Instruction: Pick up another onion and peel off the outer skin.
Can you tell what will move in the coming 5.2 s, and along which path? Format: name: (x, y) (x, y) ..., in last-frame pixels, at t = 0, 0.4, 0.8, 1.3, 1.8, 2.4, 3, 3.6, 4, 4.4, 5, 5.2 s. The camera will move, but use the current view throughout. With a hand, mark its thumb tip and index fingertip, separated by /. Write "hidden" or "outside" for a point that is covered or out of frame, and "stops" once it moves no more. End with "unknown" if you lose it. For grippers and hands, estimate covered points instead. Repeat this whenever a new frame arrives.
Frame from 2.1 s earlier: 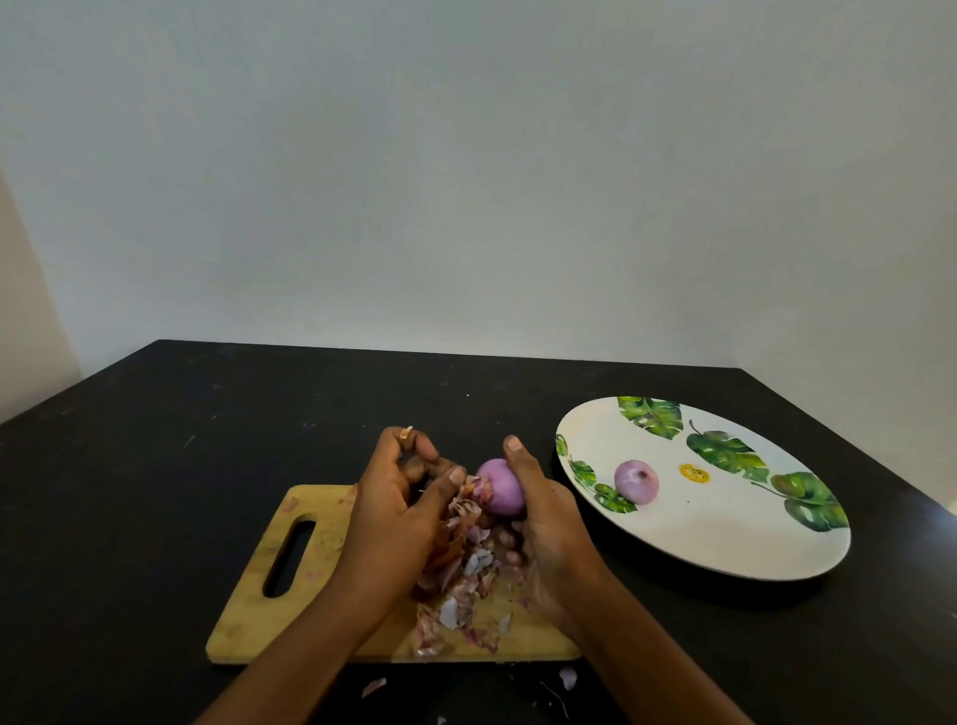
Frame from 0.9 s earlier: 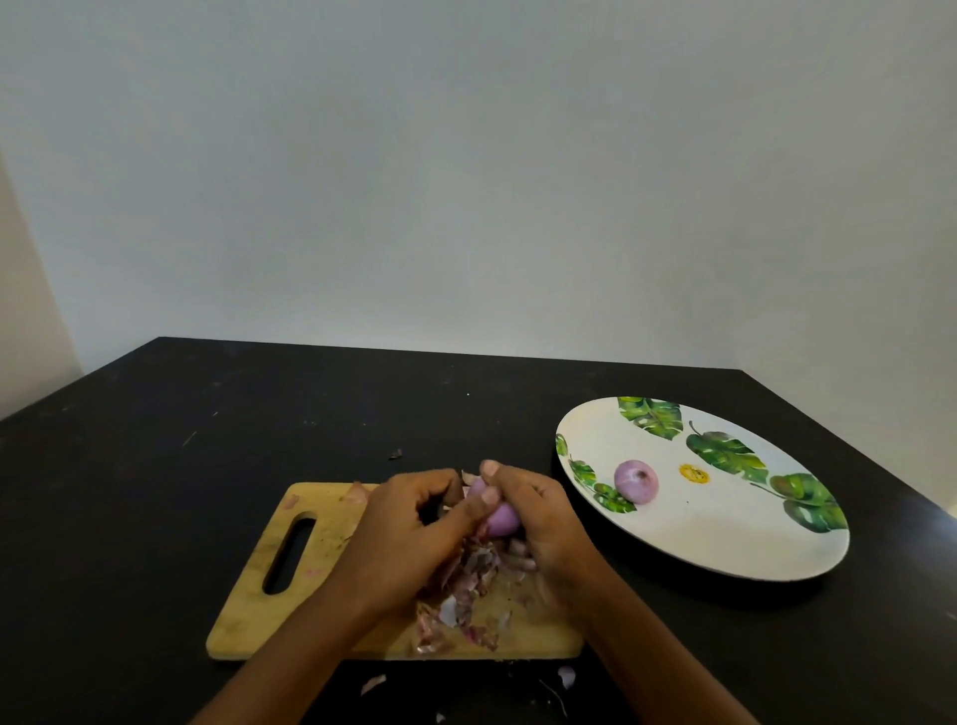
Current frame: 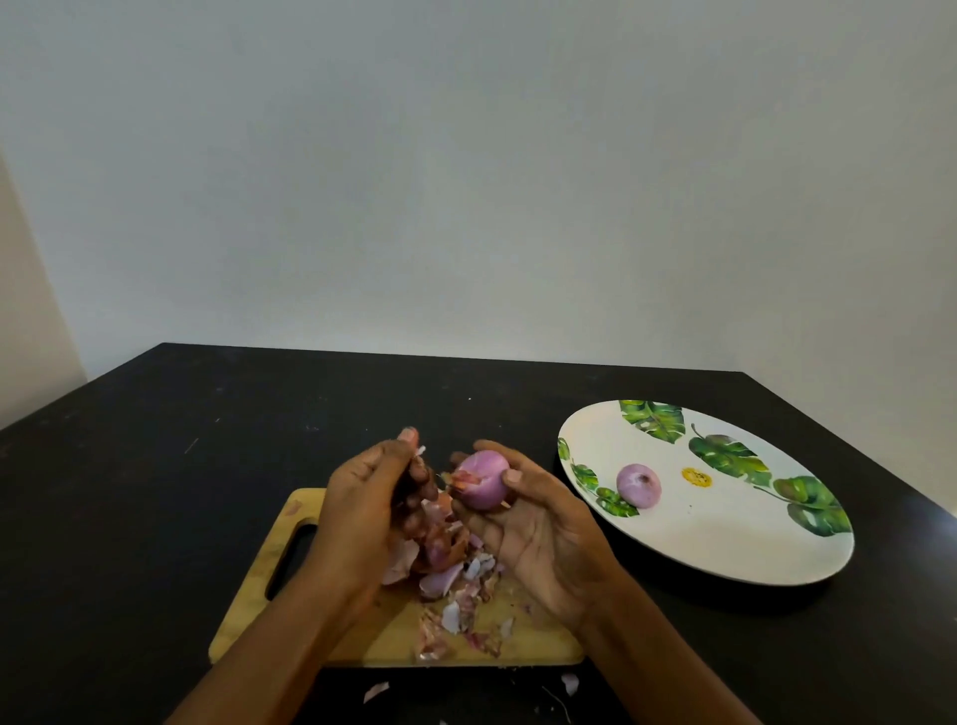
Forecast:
red onion: (481, 480) (483, 480) (475, 490) (476, 485) (488, 477) (476, 484) (474, 482) (476, 480) (506, 470) (489, 482) (484, 488) (496, 479)
left hand: (416, 432)/(425, 480) (436, 457)/(452, 445) (453, 473)/(466, 453) (427, 459)/(445, 473) (464, 475)/(465, 460) (447, 486)/(446, 484) (439, 499)/(434, 470) (449, 479)/(448, 457) (429, 459)/(441, 454) (466, 478)/(451, 436) (440, 481)/(435, 489) (408, 459)/(411, 453)
right hand: (490, 479)/(461, 451) (487, 484)/(469, 451) (471, 498)/(460, 461) (479, 499)/(468, 454) (476, 493)/(477, 441) (471, 507)/(473, 453) (466, 508)/(478, 457) (468, 479)/(478, 453) (519, 461)/(504, 446) (493, 474)/(479, 454) (486, 472)/(471, 461) (507, 455)/(478, 454)

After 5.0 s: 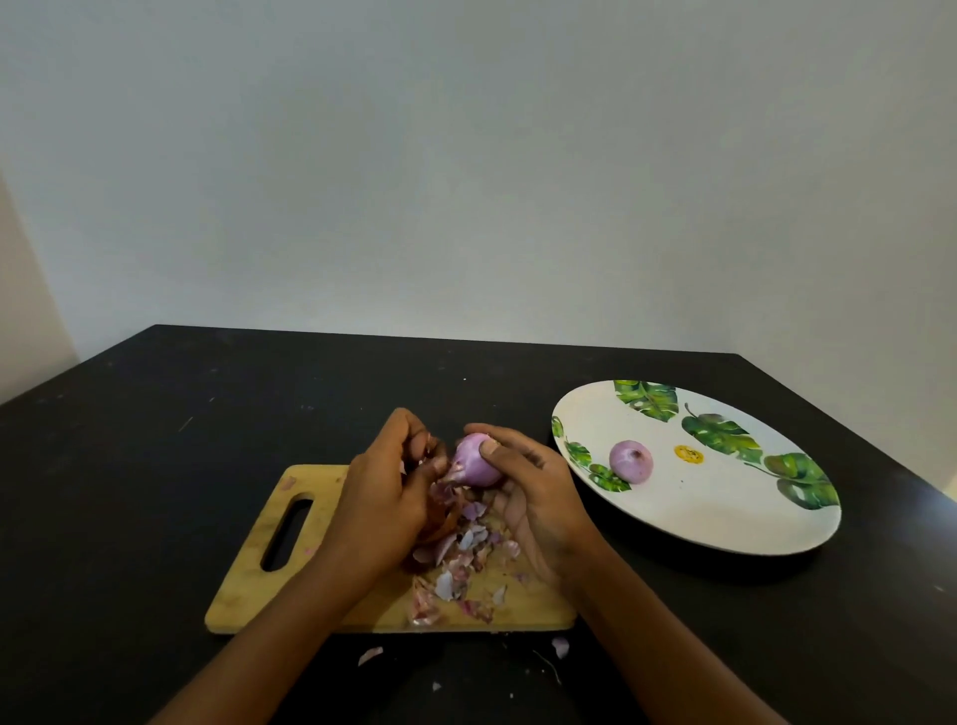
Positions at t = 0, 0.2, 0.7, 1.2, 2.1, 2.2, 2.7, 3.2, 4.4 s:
left hand: (433, 454)/(427, 461) (401, 433)/(403, 426) (456, 456)/(433, 417) (441, 451)/(413, 437) (432, 439)/(422, 446) (423, 429)/(415, 432) (466, 459)/(433, 421) (444, 447)/(421, 420) (443, 447)/(422, 418)
right hand: (479, 445)/(464, 435) (500, 429)/(472, 428) (488, 428)/(461, 443) (476, 446)/(462, 436) (488, 429)/(468, 442) (497, 423)/(466, 447) (504, 432)/(459, 457) (464, 438)/(455, 447) (468, 442)/(455, 441)

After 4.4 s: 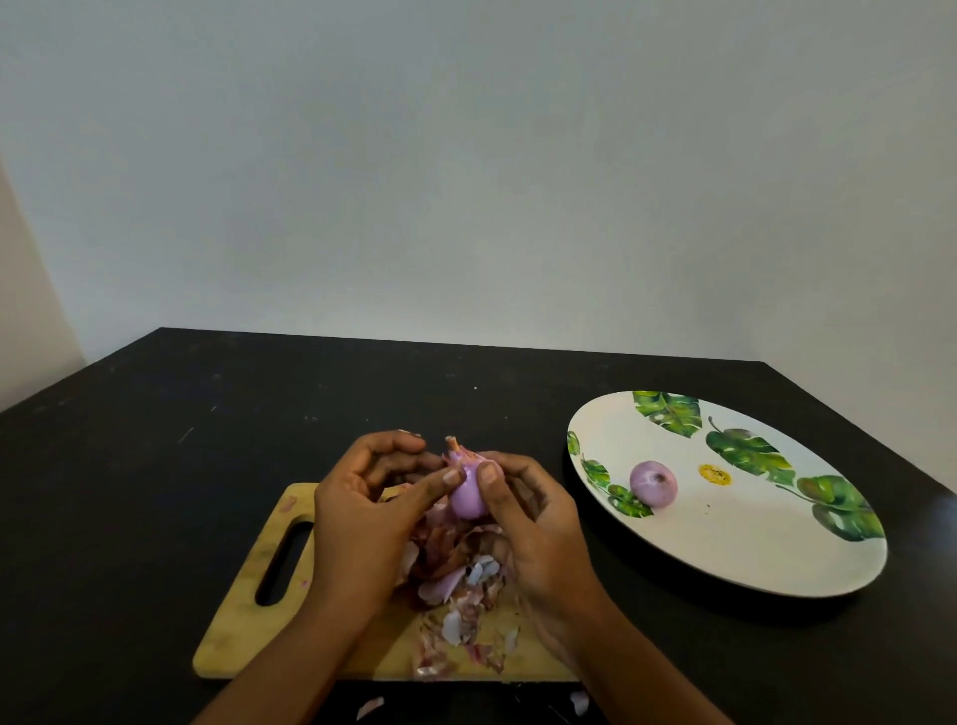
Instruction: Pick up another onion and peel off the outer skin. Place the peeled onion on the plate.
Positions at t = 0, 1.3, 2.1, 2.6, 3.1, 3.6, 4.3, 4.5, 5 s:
red onion: (470, 487) (482, 483) (480, 527) (517, 499) (487, 507) (514, 493) (608, 435) (711, 436) (707, 464)
left hand: (452, 475)/(429, 443) (438, 455)/(432, 446) (467, 467)/(445, 547) (418, 436)/(413, 531) (462, 462)/(506, 491) (459, 451)/(463, 522) (347, 425)/(360, 437) (349, 442)/(310, 388) (377, 445)/(357, 430)
right hand: (479, 470)/(465, 465) (492, 466)/(482, 451) (478, 477)/(457, 488) (521, 464)/(480, 497) (495, 459)/(482, 481) (478, 466)/(505, 473) (580, 442)/(613, 413) (689, 450)/(723, 422) (635, 449)/(652, 416)

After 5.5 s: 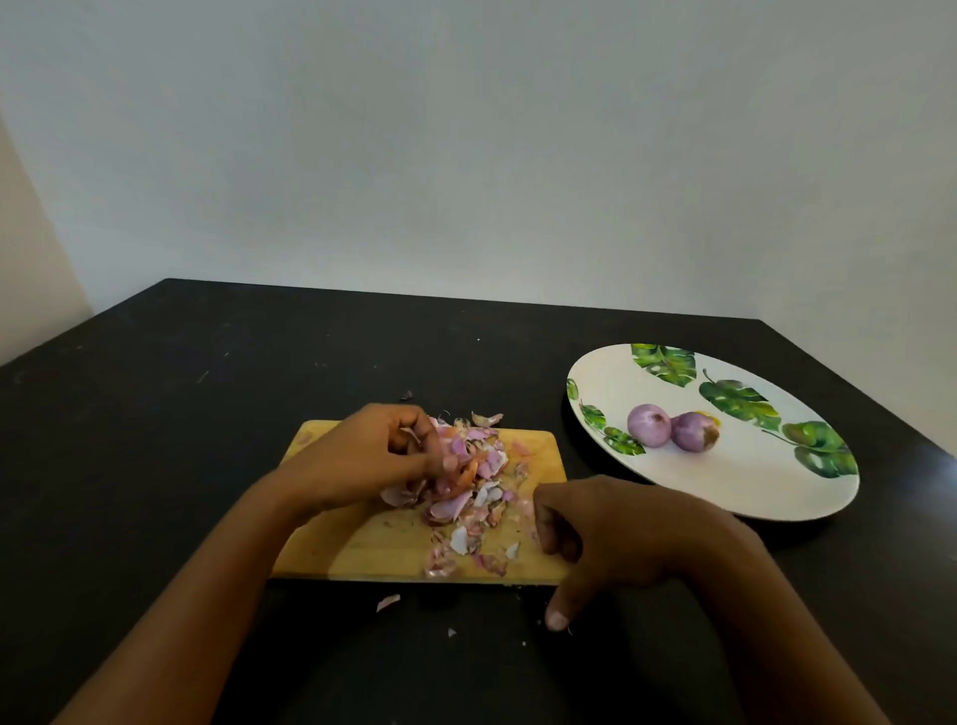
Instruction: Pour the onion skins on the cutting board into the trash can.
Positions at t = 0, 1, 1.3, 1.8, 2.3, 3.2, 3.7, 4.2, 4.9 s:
pile of onion skins: (462, 481) (450, 472) (450, 472) (458, 460) (462, 459) (426, 474) (446, 470) (444, 471) (444, 481)
left hand: (456, 463)/(444, 459) (411, 599)/(408, 586) (411, 604)/(392, 563) (429, 517)/(423, 518) (471, 504)/(473, 400) (393, 432)/(369, 391) (422, 387)/(420, 386) (417, 421)/(444, 395) (420, 415)/(439, 382)
right hand: (539, 623)/(537, 552) (533, 595)/(532, 539) (506, 578)/(492, 550) (475, 539)/(413, 537) (502, 528)/(445, 536) (427, 434)/(412, 406) (489, 399)/(486, 404) (481, 412)/(437, 412) (469, 420)/(442, 408)

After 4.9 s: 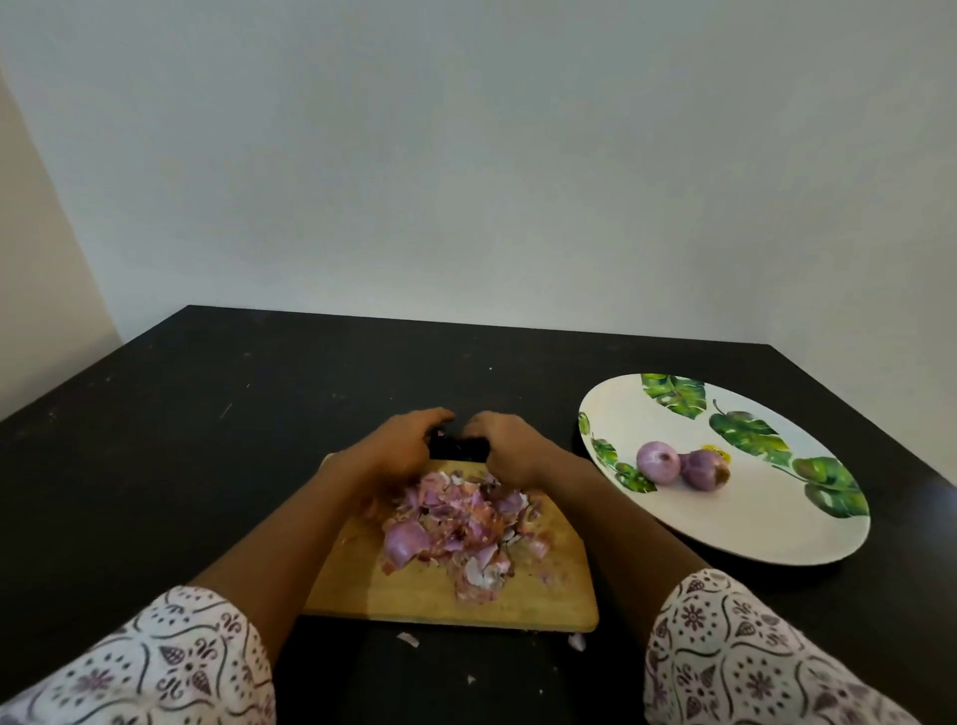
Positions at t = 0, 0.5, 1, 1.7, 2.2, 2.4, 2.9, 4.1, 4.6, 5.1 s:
pile of onion skins: (461, 522) (462, 526) (462, 526) (462, 526) (462, 526) (462, 526) (461, 538) (452, 541) (452, 541) (462, 538)
left hand: (435, 450)/(454, 415) (437, 440)/(446, 434) (432, 438)/(456, 403) (402, 647)/(443, 623) (408, 632)/(422, 635) (412, 641)/(438, 636) (433, 596)/(442, 596) (371, 447)/(367, 442) (372, 481)/(388, 457) (332, 505)/(304, 497)
right hand: (483, 455)/(456, 441) (484, 454)/(468, 459) (487, 436)/(469, 436) (577, 641)/(535, 632) (552, 622)/(535, 624) (499, 516)/(476, 515) (489, 527)/(462, 507) (397, 625)/(367, 598) (466, 498)/(457, 483) (566, 522)/(577, 489)

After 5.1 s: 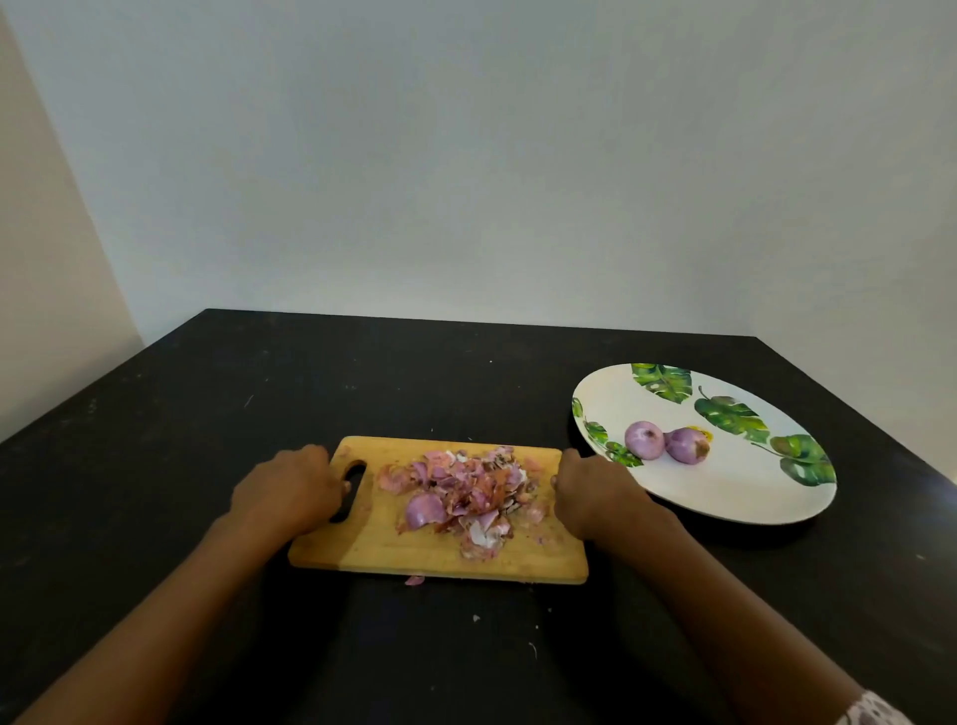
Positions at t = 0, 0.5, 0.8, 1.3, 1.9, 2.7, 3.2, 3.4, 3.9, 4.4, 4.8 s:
wooden cutting board: (443, 508) (444, 497) (452, 463) (488, 369) (506, 269) (575, 195) (842, 176) (936, 177) outside outside outside
pile of onion skins: (467, 495) (473, 485) (479, 442) (519, 332) (546, 171) (629, 97) outside outside outside outside outside
left hand: (350, 478)/(325, 472) (340, 481)/(328, 483) (353, 442)/(338, 447) (375, 347)/(360, 336) (355, 241)/(335, 221) (445, 157)/(416, 145) (698, 160)/(661, 154) (779, 166)/(734, 160) (837, 148)/(788, 141) (871, 147)/(831, 145) outside
right hand: (559, 490)/(569, 463) (557, 463)/(570, 466) (577, 447)/(571, 446) (616, 369)/(609, 360) (668, 271)/(657, 275) (709, 220)/(709, 217) (936, 186)/(932, 185) outside outside outside outside

